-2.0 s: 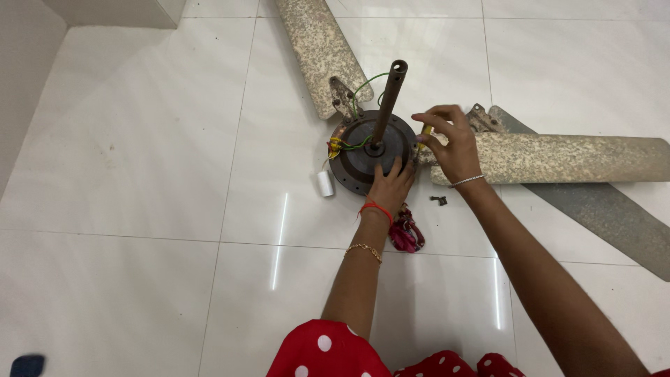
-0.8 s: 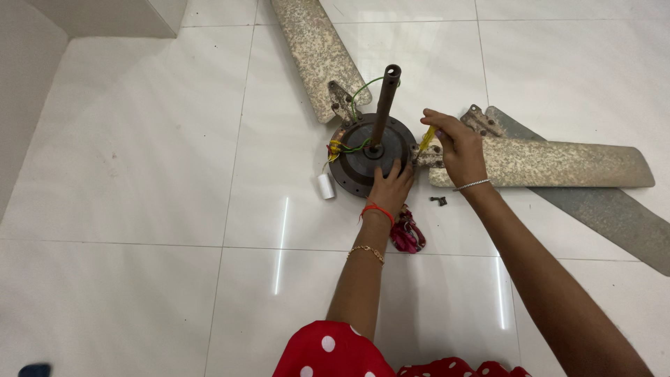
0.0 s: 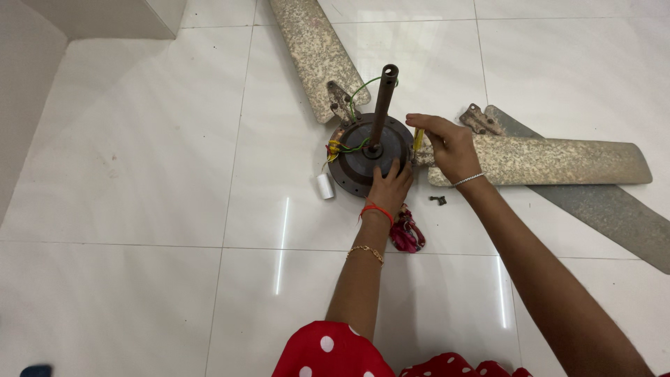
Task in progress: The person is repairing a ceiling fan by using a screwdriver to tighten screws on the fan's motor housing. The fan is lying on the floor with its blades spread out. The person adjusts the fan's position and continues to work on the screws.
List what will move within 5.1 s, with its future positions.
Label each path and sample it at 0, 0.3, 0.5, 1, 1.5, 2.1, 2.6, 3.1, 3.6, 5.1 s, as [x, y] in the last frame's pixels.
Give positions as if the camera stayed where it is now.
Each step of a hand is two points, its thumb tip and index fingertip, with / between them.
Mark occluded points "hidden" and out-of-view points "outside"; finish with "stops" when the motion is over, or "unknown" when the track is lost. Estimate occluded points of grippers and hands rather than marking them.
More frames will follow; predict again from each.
right hand: [422, 132]/[409, 120] [426, 130]/[423, 122] [432, 131]/[419, 121] [427, 130]/[421, 115] [431, 129]/[426, 117] [422, 137]/[425, 125] [421, 137]/[428, 126] [422, 135]/[428, 128] [429, 131]/[428, 121] [430, 133]/[426, 122]

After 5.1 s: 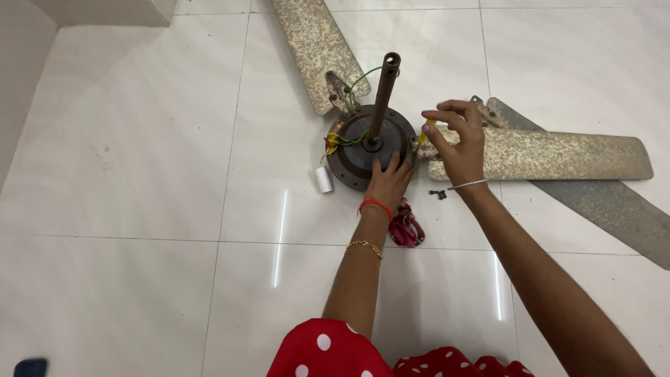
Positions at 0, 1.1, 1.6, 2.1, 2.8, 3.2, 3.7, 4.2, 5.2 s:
yellow screwdriver: [423, 136] [425, 132] [426, 131] [448, 125] [462, 164] [468, 182] [463, 188] [474, 208] [485, 203]
speckled beige fan blade: [538, 155] [538, 155] [538, 155] [538, 155] [538, 155] [538, 155] [538, 155] [571, 157] [598, 175]
left hand: [399, 202]/[410, 167] [395, 198]/[412, 164] [398, 197]/[411, 165] [399, 204]/[410, 166] [397, 190]/[409, 169] [405, 197]/[418, 179] [417, 204]/[423, 199] [456, 193]/[470, 175] [442, 165]/[454, 140]
right hand: [430, 126]/[426, 115] [433, 121]/[429, 112] [435, 122]/[430, 110] [468, 111]/[458, 103] [418, 151]/[417, 145] [451, 181]/[450, 174] [453, 188]/[452, 182] [500, 171]/[499, 179] [495, 156]/[486, 161]

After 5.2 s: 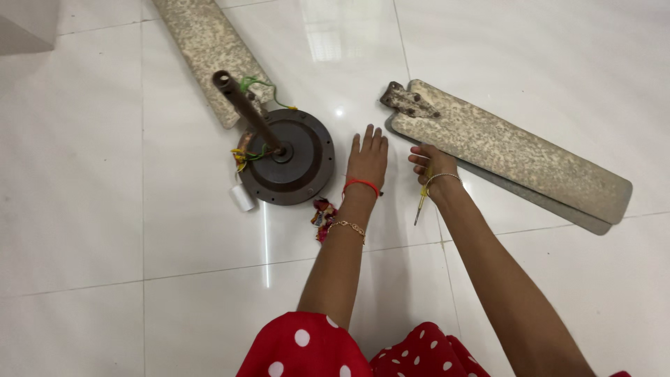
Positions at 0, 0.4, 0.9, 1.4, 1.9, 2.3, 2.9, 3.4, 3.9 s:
yellow screwdriver: [424, 195] [366, 196] [359, 200] [377, 188] [396, 219] [382, 155] [330, 127] [323, 133] [322, 137]
brown ceiling fan motor with rod: [286, 157] [273, 171] [286, 170] stops
left hand: [375, 164]/[382, 136] [327, 194]/[327, 178] [325, 216]/[329, 208] [340, 192]/[348, 170] [329, 194]/[324, 161] [317, 197]/[328, 165] [320, 198]/[332, 170] stops
right hand: [425, 146]/[417, 152] [349, 149]/[341, 152] [329, 168]/[333, 168] [371, 140]/[369, 146] [374, 176]/[375, 185] [390, 129]/[390, 110] [329, 115]/[322, 105] [324, 121]/[316, 109] [322, 125]/[309, 109]

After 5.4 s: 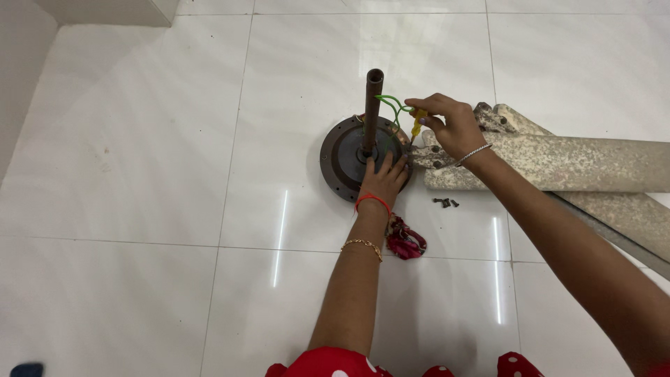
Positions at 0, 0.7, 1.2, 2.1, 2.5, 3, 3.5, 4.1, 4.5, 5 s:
left hand: [387, 190]/[406, 167] [386, 190]/[405, 169] [388, 190]/[405, 168] [385, 189]/[404, 167] [383, 188]/[404, 168] [385, 190]/[406, 169] [384, 189]/[404, 165] [387, 187]/[404, 163] [400, 143]/[414, 117] [408, 114]/[403, 107]
right hand: [419, 121]/[405, 102] [428, 119]/[417, 94] [415, 120]/[408, 108] [423, 122]/[419, 109] [412, 122]/[437, 115] [416, 121]/[412, 87] [415, 117]/[415, 91] [429, 126]/[425, 105] [431, 120]/[425, 102] [420, 119]/[418, 104]

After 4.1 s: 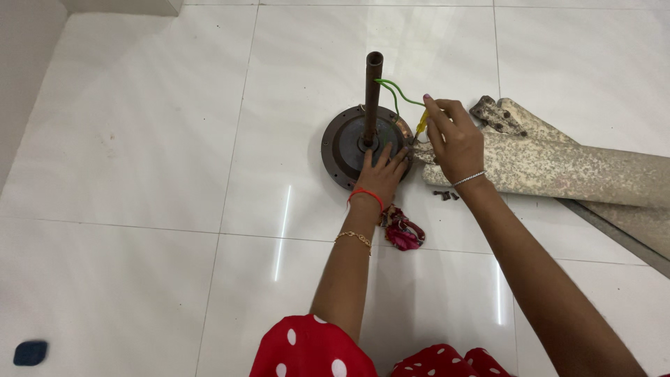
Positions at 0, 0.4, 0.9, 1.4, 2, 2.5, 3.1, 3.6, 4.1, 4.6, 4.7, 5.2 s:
left hand: [388, 182]/[406, 158] [401, 137]/[415, 111] [410, 108]/[405, 101] [409, 103]/[413, 114] [377, 133]/[369, 137] [379, 132]/[372, 124] [382, 137]/[365, 143] [402, 144]/[408, 123] [398, 161]/[404, 137] [396, 171]/[408, 147] stops
right hand: [430, 120]/[426, 99] [432, 114]/[426, 96] [421, 113]/[419, 97] [427, 111]/[422, 93] [423, 113]/[415, 97] [421, 114]/[413, 98] [422, 115]/[416, 96] [429, 112]/[422, 97] [429, 113]/[425, 99] [437, 112]/[436, 98] stops

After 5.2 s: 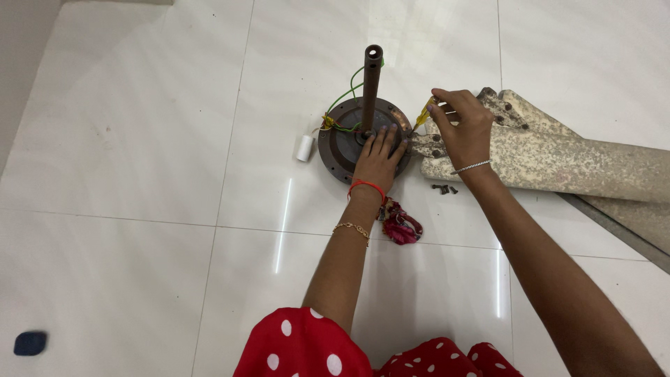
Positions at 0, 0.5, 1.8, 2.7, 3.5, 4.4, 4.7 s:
left hand: [391, 163]/[406, 139] [386, 164]/[405, 139] [388, 165]/[406, 141] [387, 164]/[408, 141] [406, 180]/[410, 143] stops
right hand: [430, 106]/[432, 93] [405, 100]/[430, 103] [430, 106]/[415, 98] [422, 107]/[420, 92] [410, 105]/[417, 83] [415, 104]/[418, 91] [422, 99]/[411, 86]

